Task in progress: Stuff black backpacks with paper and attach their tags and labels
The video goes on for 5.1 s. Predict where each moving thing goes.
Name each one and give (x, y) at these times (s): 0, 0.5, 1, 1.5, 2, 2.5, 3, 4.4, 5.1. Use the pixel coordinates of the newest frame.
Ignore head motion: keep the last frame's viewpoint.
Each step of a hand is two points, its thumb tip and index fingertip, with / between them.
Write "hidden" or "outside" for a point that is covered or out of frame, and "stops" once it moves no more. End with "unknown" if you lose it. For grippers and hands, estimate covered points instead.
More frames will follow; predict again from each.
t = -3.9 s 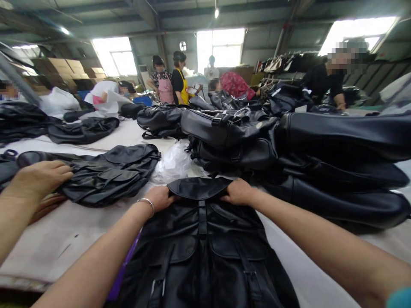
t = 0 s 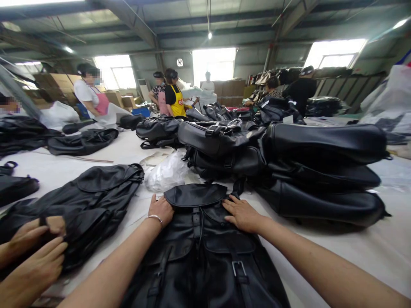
left hand: (172, 207)/(177, 202) (195, 218)/(197, 218) (204, 218)/(201, 220) (198, 219)/(198, 222) (201, 210)/(200, 213) (203, 225)/(200, 221) (202, 216)/(201, 210) (162, 231)/(160, 230) (210, 214)/(207, 219)
right hand: (227, 219)/(221, 205) (202, 222)/(207, 227) (205, 220)/(208, 219) (206, 219)/(202, 219) (213, 219)/(212, 222) (212, 227)/(216, 231) (204, 231)/(206, 229) (214, 220)/(222, 228) (220, 209)/(212, 208)

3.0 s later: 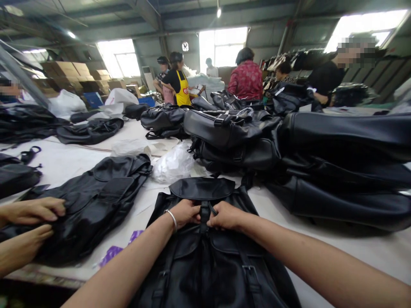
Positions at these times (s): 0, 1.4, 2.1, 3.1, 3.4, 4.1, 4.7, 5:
black leather backpack: (205, 244) (204, 244) (212, 242) (216, 238) (215, 238) (203, 241) stops
left hand: (208, 210)/(208, 203) (168, 223)/(166, 222) (218, 208)/(214, 213) (227, 209)/(219, 220) (225, 212)/(218, 223) (175, 214)/(180, 204) (186, 210)/(187, 211) (187, 215)/(190, 213)
right hand: (211, 225)/(213, 224) (221, 215)/(230, 223) (228, 204)/(220, 202) (210, 201)/(206, 195) (213, 198)/(207, 194) (233, 203)/(233, 188) (221, 200)/(209, 192) (220, 193)/(215, 194)

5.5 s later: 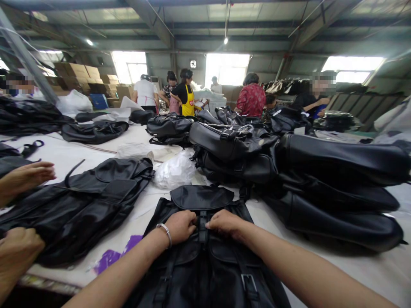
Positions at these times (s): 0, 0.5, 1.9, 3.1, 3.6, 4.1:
black leather backpack: (204, 250) (204, 252) (203, 242) (199, 227) (165, 238) (203, 261)
left hand: (193, 228)/(194, 227) (184, 225)/(184, 226) (193, 204)/(194, 203) (183, 215)/(179, 200) (129, 284)/(131, 267) (126, 283)/(122, 278)
right hand: (208, 224)/(214, 230) (214, 219)/(220, 224) (205, 200)/(207, 199) (219, 205)/(219, 193) unknown

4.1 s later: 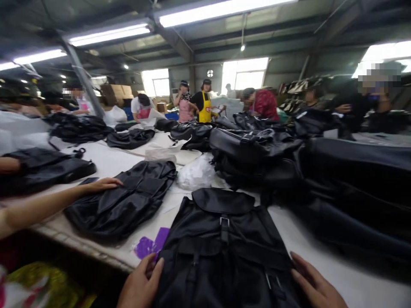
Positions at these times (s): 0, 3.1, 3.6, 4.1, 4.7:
black leather backpack: (225, 254) hidden (243, 263) (241, 255) (252, 261)

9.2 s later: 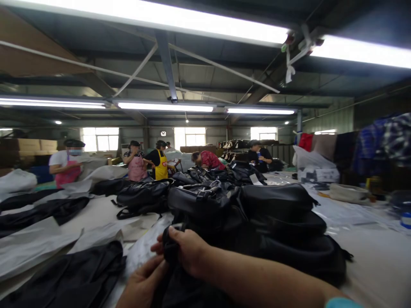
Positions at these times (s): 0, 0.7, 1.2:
black leather backpack: (196, 291) outside outside
left hand: (173, 260)/(176, 254) (174, 256)/(169, 265) (168, 256)/(170, 270)
right hand: (170, 224)/(160, 240) (169, 232)/(161, 254) (153, 255)/(155, 262)

